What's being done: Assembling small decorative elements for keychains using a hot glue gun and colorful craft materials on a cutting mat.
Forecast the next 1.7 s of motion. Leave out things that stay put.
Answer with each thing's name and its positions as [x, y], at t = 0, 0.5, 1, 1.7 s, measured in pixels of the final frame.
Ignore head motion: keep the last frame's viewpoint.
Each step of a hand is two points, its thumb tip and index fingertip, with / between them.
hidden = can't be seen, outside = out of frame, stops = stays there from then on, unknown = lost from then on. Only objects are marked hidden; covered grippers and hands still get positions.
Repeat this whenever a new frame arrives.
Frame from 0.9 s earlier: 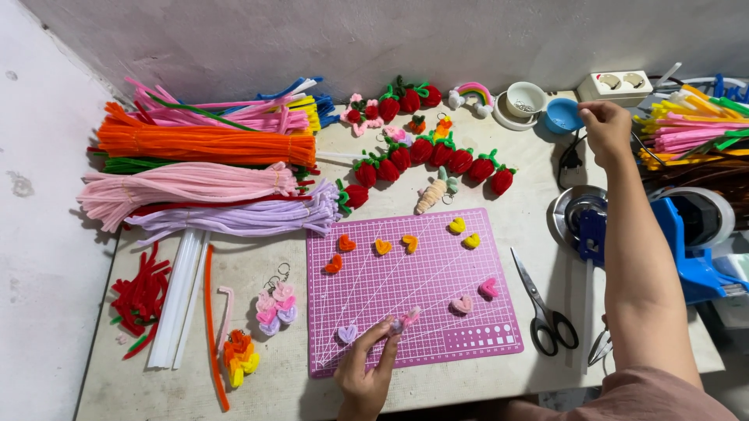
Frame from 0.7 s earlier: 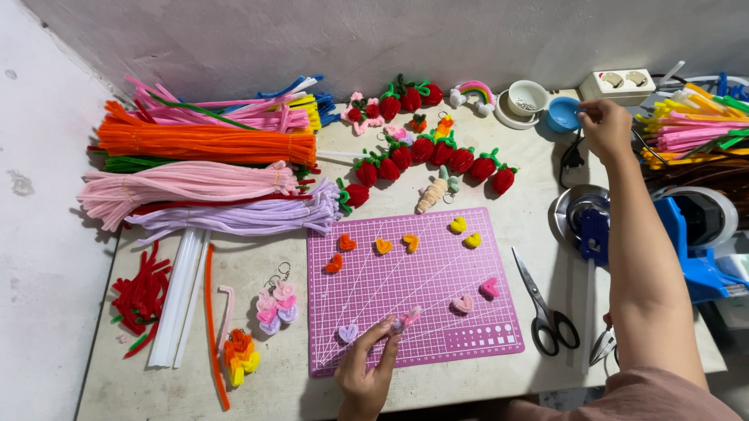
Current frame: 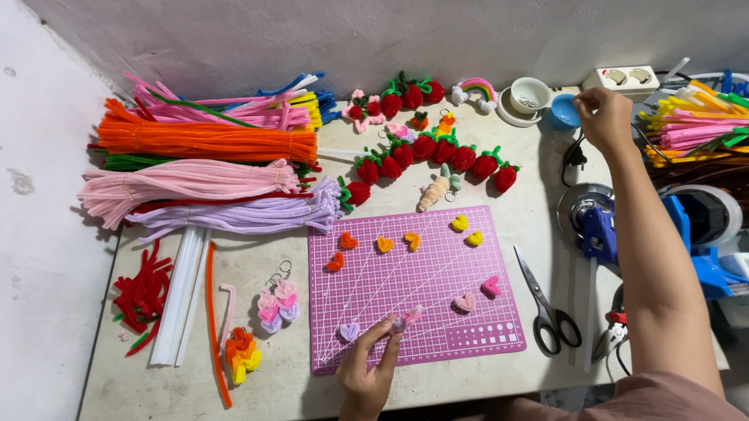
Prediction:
pink and lilac pipe-cleaner heart charm: [407, 319] [404, 321] [427, 368] [420, 386]
left hand: [395, 337]/[383, 327] [397, 341]/[391, 320] [418, 383]/[416, 351] [407, 387]/[413, 366]
right hand: [578, 100]/[576, 99] [459, 276]/[448, 273] [434, 351]/[421, 340] [442, 372]/[433, 363]

